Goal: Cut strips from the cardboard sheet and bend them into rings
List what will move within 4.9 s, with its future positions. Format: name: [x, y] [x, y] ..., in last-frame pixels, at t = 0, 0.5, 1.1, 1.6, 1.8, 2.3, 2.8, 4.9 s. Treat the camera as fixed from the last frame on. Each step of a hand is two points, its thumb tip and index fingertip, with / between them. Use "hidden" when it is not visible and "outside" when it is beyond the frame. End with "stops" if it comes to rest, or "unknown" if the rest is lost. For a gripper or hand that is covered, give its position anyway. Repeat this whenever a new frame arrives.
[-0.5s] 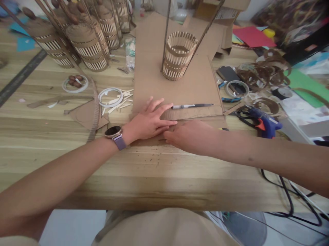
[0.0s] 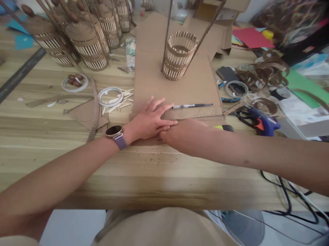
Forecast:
yellow and black utility knife: hidden hidden [261, 126] [220, 133] [234, 131] [269, 126] hidden hidden
left hand: [168, 127]/[176, 124] [168, 126]/[176, 124] [167, 126]/[176, 124] [168, 128]/[176, 124] [167, 128]/[175, 124] [167, 127]/[175, 124] [158, 125]/[169, 121] [160, 128]/[167, 125]

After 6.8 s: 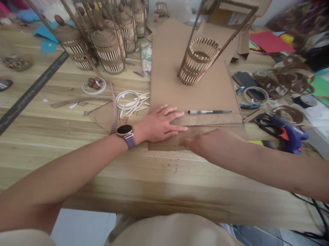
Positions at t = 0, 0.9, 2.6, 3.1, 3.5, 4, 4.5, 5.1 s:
yellow and black utility knife: [256, 143] [214, 145] [221, 147] [214, 145] [216, 145] [221, 144] [260, 148] [230, 126]
left hand: [177, 133]/[185, 130] [175, 130]/[185, 129] [175, 132]/[184, 129] [175, 130]/[183, 129] [176, 130]/[184, 129] [176, 133]/[183, 129] [176, 131]/[184, 129] [172, 121]/[179, 116]
right hand: [204, 145]/[193, 147] [169, 144]/[165, 146] [172, 143]/[166, 146] [167, 146]/[161, 145] [169, 145]/[164, 146] [173, 143]/[165, 146] [204, 147]/[192, 148] [220, 129]/[215, 114]

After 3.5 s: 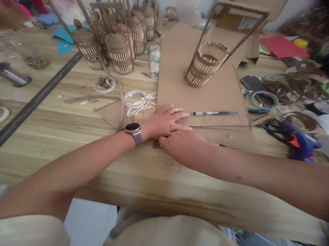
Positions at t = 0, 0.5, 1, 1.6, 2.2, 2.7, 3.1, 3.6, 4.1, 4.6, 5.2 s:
yellow and black utility knife: [221, 145] [227, 144] [267, 151] [238, 128] [259, 131] stops
brown cardboard sheet: [204, 133] [204, 133] [202, 133] [196, 134] [202, 136] [203, 135] [201, 133] [200, 134] [200, 132] [201, 131] [194, 137]
left hand: [180, 131]/[189, 130] [180, 133]/[188, 130] [181, 132]/[189, 130] [177, 122]/[185, 116] [163, 144]/[156, 134] [168, 144]/[166, 131] [171, 146]/[163, 130] [164, 140]/[154, 123] [157, 136]/[156, 127] [153, 135]/[159, 127] [143, 143]/[156, 134]
right hand: [173, 144]/[168, 146] [177, 143]/[169, 145] [209, 149]/[196, 149] [226, 132]/[221, 117] [262, 150]/[256, 143] [254, 150]/[250, 139] [252, 151]/[244, 135] [252, 150]/[243, 131] [245, 148]/[240, 135] [256, 143]/[245, 135] [244, 156]/[235, 144]

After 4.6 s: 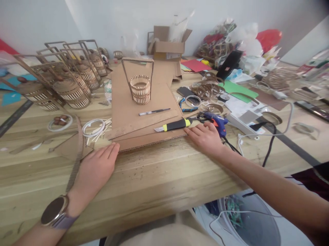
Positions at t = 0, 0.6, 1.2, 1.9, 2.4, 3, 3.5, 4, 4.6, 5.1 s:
yellow and black utility knife: [175, 126] [175, 126] [175, 126] [175, 126] [177, 123] [183, 123] [221, 142] [216, 151] [214, 150] [212, 153]
brown cardboard sheet: [152, 137] [149, 143] [147, 143] [145, 141] [148, 145] [146, 146] [146, 150] [148, 145] [144, 144] [144, 144]
left hand: [110, 154]/[118, 145] [103, 165]/[118, 152] [106, 169]/[119, 156] [107, 171]/[119, 154] [104, 169]/[114, 157] [103, 170]/[114, 158] [91, 174]/[108, 161] [125, 166]/[122, 153] [163, 170]/[172, 156] [162, 163]/[173, 158]
right hand: [191, 132]/[185, 129] [188, 145]/[181, 138] [192, 153]/[183, 141] [192, 150]/[185, 139] [181, 130]/[175, 127] [185, 132]/[184, 141] [220, 149]/[217, 148] [221, 162]/[212, 150] [220, 161]/[206, 150] [216, 165]/[204, 152]

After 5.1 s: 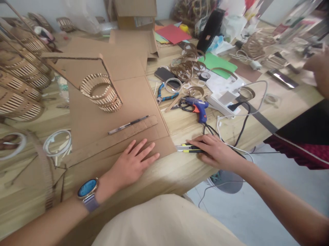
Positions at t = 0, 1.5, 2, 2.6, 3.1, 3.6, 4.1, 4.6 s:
yellow and black utility knife: [192, 148] [195, 140] [195, 145] [188, 143] [186, 146] [182, 148] [183, 144] [180, 147]
brown cardboard sheet: [126, 149] [134, 138] [134, 138] [135, 137] [136, 138] [136, 139] [137, 137] [138, 136]
left hand: [148, 163]/[158, 155] [154, 148]/[160, 137] [155, 147]/[161, 137] [156, 144]/[162, 134] [147, 145]/[154, 135] [144, 145]/[151, 136] [148, 142]/[154, 134] [148, 141]/[154, 133]
right hand: [198, 153]/[186, 142] [192, 143]/[187, 134] [192, 146]/[187, 137] [187, 147]/[183, 138] [183, 148]/[181, 139] [181, 151]/[177, 142] [180, 147]/[177, 138] [178, 151]/[174, 142]

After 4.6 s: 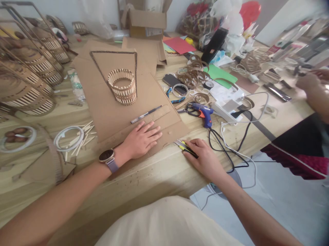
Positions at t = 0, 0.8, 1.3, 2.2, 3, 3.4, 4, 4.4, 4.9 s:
yellow and black utility knife: [187, 149] [180, 154] [183, 147] [173, 157] [160, 171] [160, 171] [151, 171] [145, 173] [138, 180]
left hand: [157, 142]/[162, 135] [153, 143]/[158, 135] [141, 147]/[148, 138] [141, 146]/[148, 137] [141, 145]/[148, 137] [134, 142]/[142, 136] stops
right hand: [186, 153]/[181, 144] [179, 156]/[175, 148] [181, 149]/[178, 141] [172, 159]/[169, 149] [163, 171]/[158, 161] [160, 175]/[155, 163] [150, 173]/[145, 162] [145, 177]/[140, 167] [138, 182]/[132, 172]

